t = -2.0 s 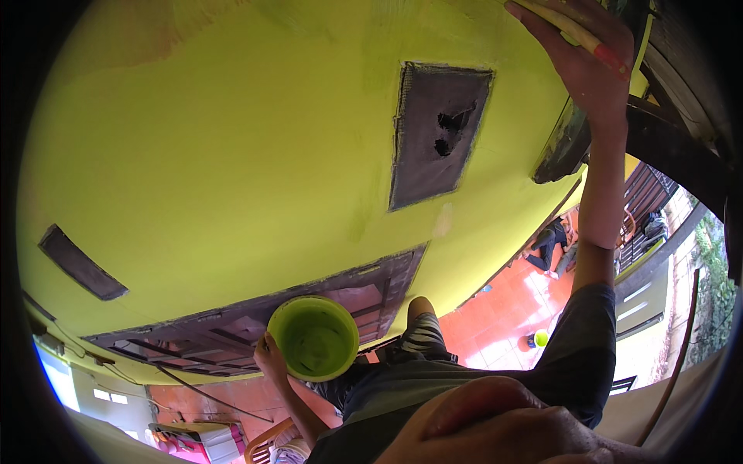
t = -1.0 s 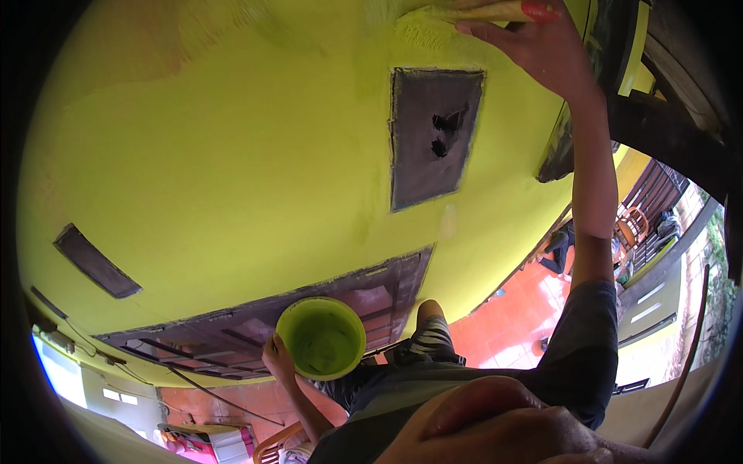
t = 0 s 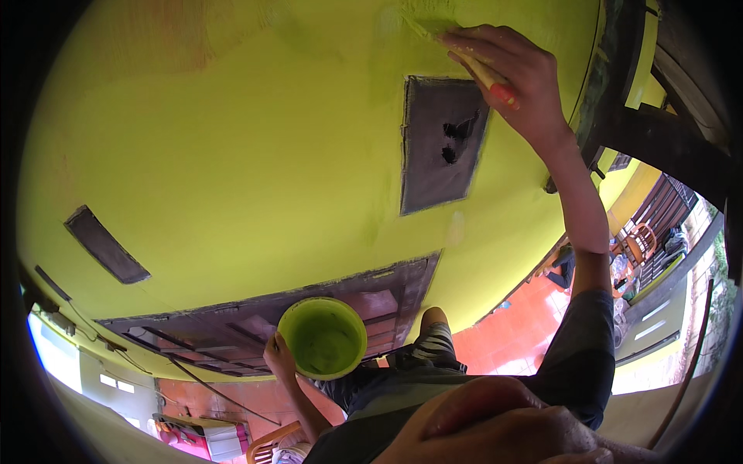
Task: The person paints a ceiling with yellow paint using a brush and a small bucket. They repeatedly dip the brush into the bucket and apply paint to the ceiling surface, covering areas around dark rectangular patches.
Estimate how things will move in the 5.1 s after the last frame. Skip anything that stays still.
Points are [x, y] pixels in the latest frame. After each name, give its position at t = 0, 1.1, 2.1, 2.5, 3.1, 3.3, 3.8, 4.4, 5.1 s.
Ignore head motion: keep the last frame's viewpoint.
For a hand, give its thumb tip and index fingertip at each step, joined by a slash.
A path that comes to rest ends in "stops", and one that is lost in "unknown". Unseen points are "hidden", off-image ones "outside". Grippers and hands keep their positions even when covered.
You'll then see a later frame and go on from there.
paintbrush with red-tipped handle: [459, 53] [518, 58] [484, 90] [496, 71] outside outside outside [488, 26] [512, 6]
right hand: [463, 59]/[448, 37] [517, 69]/[515, 52] [491, 99]/[489, 84] [494, 83]/[491, 59] outside outside [457, 6]/outside [493, 30]/[483, 14] [510, 13]/outside

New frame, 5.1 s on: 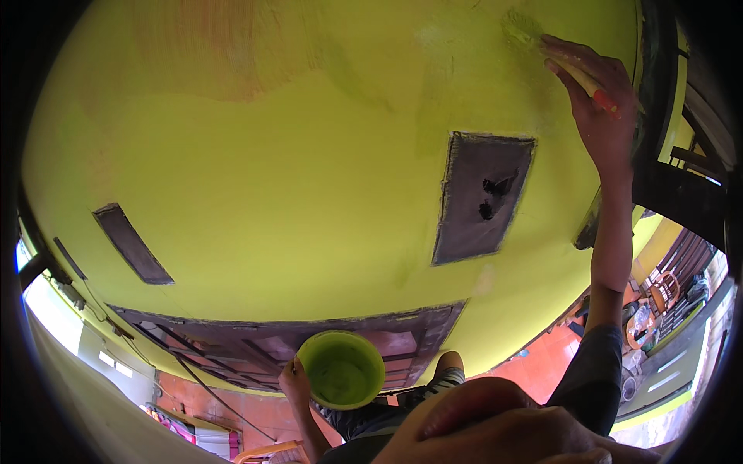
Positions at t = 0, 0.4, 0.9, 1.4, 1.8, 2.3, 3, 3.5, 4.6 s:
paintbrush with red-tipped handle: [557, 61] [545, 41] [482, 6] [555, 24] [580, 47] [635, 3] [589, 15] [558, 27] hidden
right hand: [554, 69]/[546, 50] [539, 53]/[531, 32] [485, 20]/[474, 1] [548, 31]/[540, 15] [575, 52]/[573, 38] outside outside [558, 22]/[553, 9] outside

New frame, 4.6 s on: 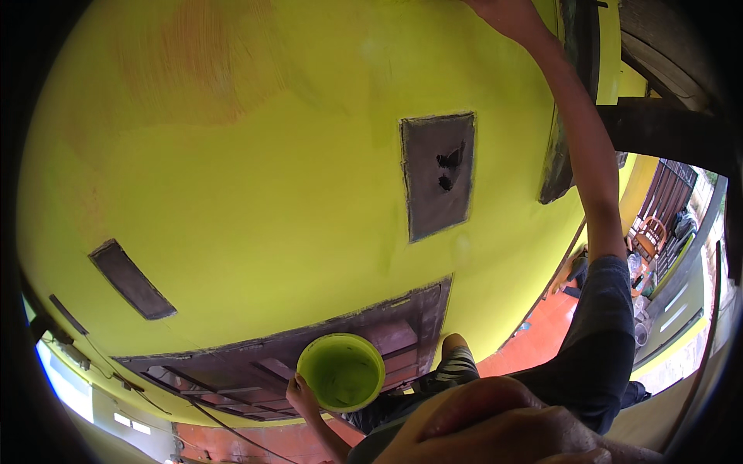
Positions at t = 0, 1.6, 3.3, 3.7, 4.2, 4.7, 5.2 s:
small lime-green paint bucket: [340, 372] [357, 375] [379, 369] [374, 369] [368, 372] stops
paintbrush with red-tipped handle: hidden hidden [401, 376] [373, 388] [354, 383] stops
left hand: [295, 374]/[301, 379] [312, 376]/[310, 375] [349, 363]/[345, 358] [338, 363]/[336, 360] [327, 368]/[326, 365] [321, 367]/[322, 365] [329, 365]/[329, 362]

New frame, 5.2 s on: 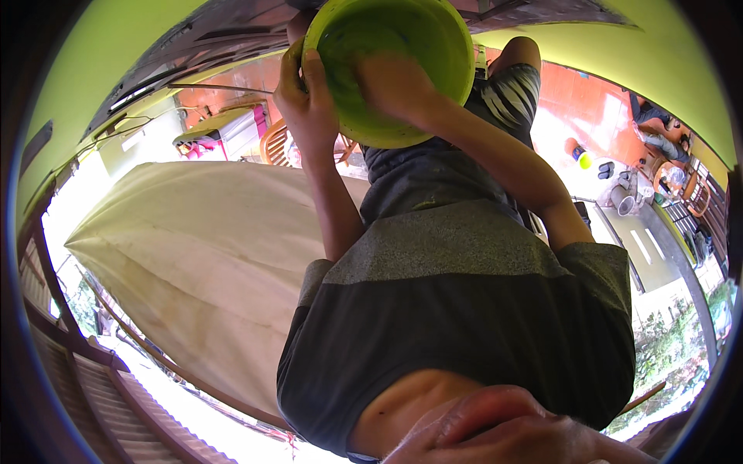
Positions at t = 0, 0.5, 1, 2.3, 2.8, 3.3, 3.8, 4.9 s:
small lime-green paint bucket: [388, 65] [395, 68] [383, 69] [389, 58] [389, 57] [389, 56] [388, 56] [386, 50]
paintbrush with red-tipped handle: [355, 72] [388, 50] [441, 53] [503, 64] [524, 67] [491, 33] [518, 37] [465, 48]
left hand: [308, 52]/[312, 40] [322, 46]/[322, 34] [306, 54]/[308, 42] [309, 28]/[310, 18] [311, 28]/[310, 19] [310, 26]/[309, 18] [311, 26]/[309, 17] [304, 21]/[306, 18]
right hand: [363, 84]/[362, 76] [401, 58]/[403, 60] [456, 53]/[446, 41] [527, 76]/[514, 55] [546, 77]/[539, 59] [516, 36]/[517, 47] [537, 39]/[538, 38] [469, 102]/[476, 86]

